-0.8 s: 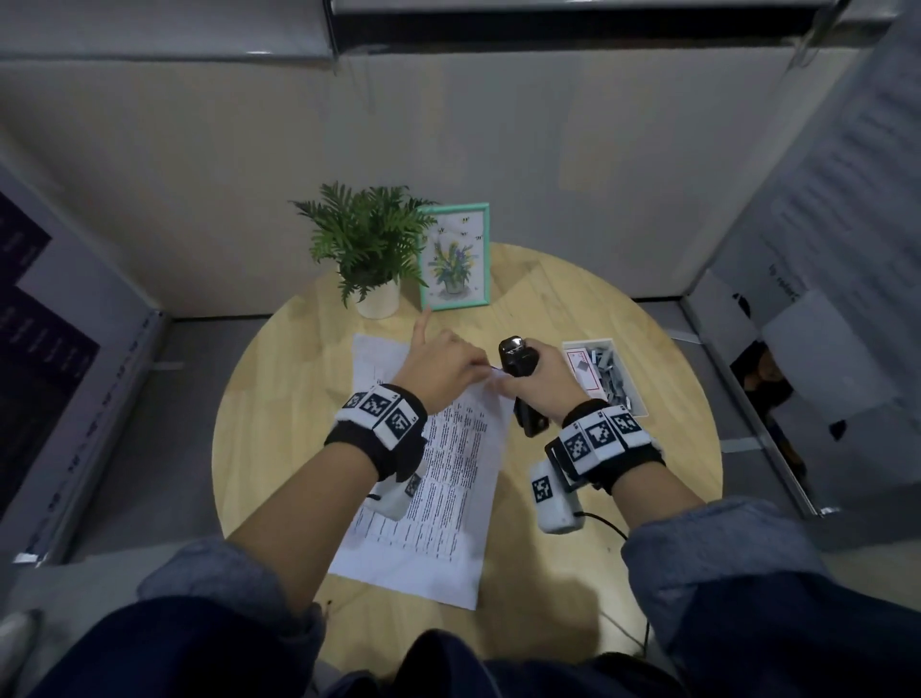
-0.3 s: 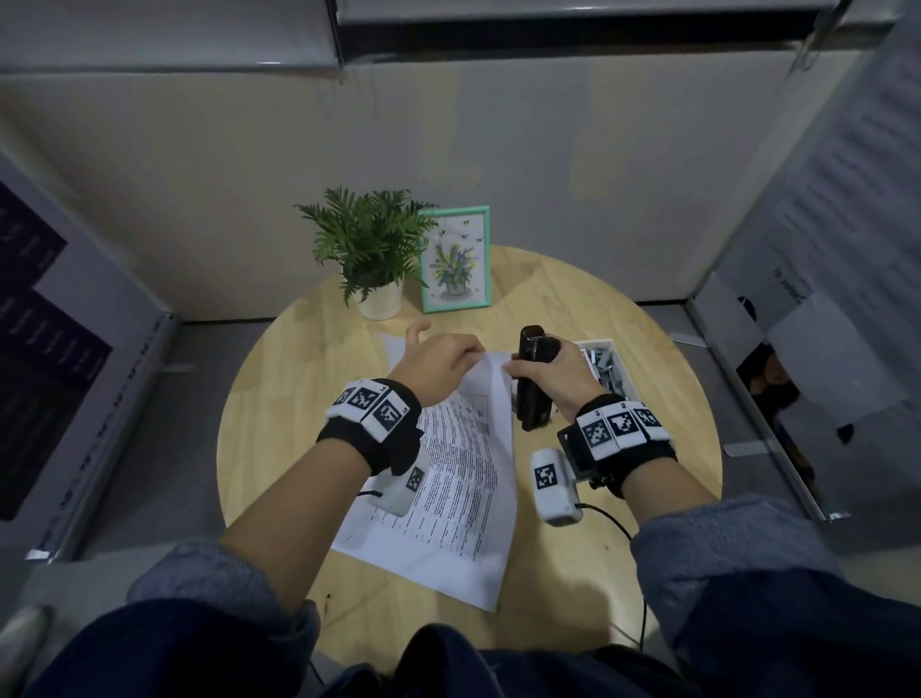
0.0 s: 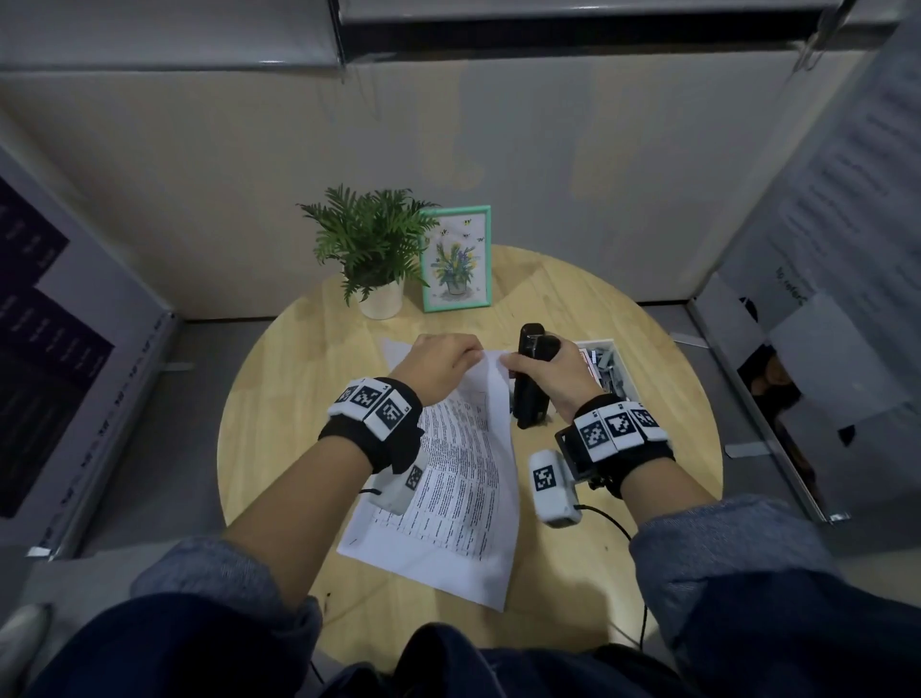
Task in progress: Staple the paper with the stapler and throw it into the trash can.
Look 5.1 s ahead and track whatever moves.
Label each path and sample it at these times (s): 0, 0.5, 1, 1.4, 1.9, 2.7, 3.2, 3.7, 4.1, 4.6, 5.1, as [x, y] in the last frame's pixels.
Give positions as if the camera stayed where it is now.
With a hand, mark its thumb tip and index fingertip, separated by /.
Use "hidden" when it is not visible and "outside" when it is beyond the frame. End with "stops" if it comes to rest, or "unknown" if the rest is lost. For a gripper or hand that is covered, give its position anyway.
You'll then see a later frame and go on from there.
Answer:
printed white paper: [446, 468] [436, 466] [433, 464] [436, 468] [436, 465] [425, 443] [433, 431] [439, 418] [464, 313] [475, 252] [495, 250]
black stapler: [531, 376] [518, 387] [514, 389] [514, 390] [510, 389] [537, 348] [529, 363] [534, 374] [537, 382] stops
left hand: [479, 348]/[476, 361] [486, 350]/[487, 356] [493, 361]/[491, 358] [499, 364]/[494, 364] [501, 365]/[500, 363] [453, 330]/[460, 334] [460, 329]/[468, 333] [460, 306]/[462, 291] [435, 250]/[449, 240] [440, 62]/[474, 100] outside
right hand: [501, 354]/[518, 350] [513, 338]/[534, 392] [506, 341]/[509, 387] [511, 340]/[510, 389] [514, 353]/[515, 380] [535, 360]/[541, 352] [520, 374]/[540, 382] [485, 338]/[497, 349] [489, 258]/[473, 235] [533, 115]/[543, 132] [624, 9]/[620, 33]

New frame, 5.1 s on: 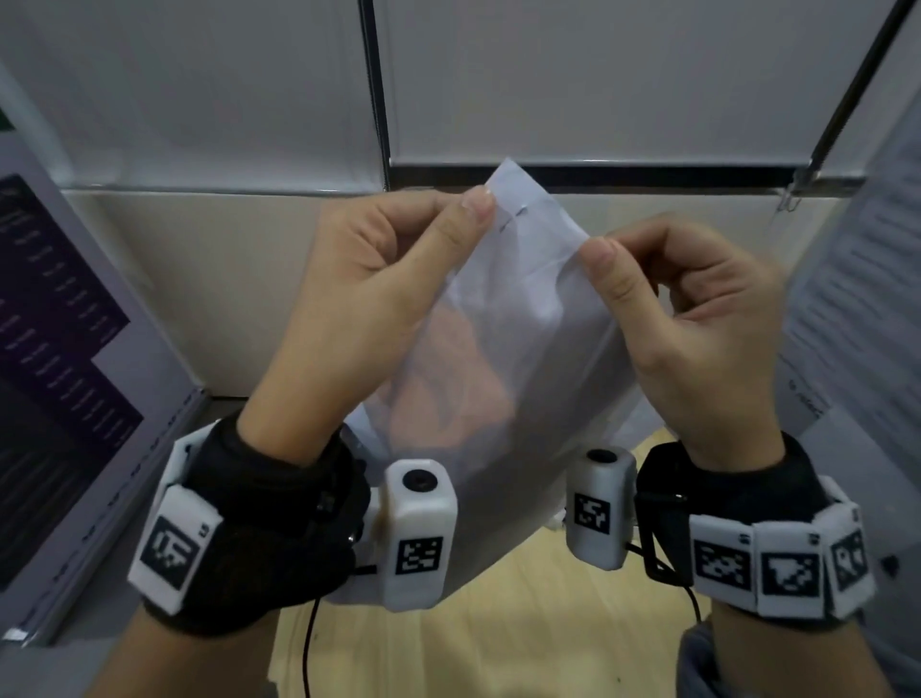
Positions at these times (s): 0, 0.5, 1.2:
printed white paper: [497, 389] [478, 437] [119, 563]
left hand: [484, 196]/[520, 242] [469, 357]/[466, 343] [79, 660]/[58, 624]
right hand: [586, 241]/[583, 255] [519, 367]/[529, 383] [175, 536]/[144, 505]

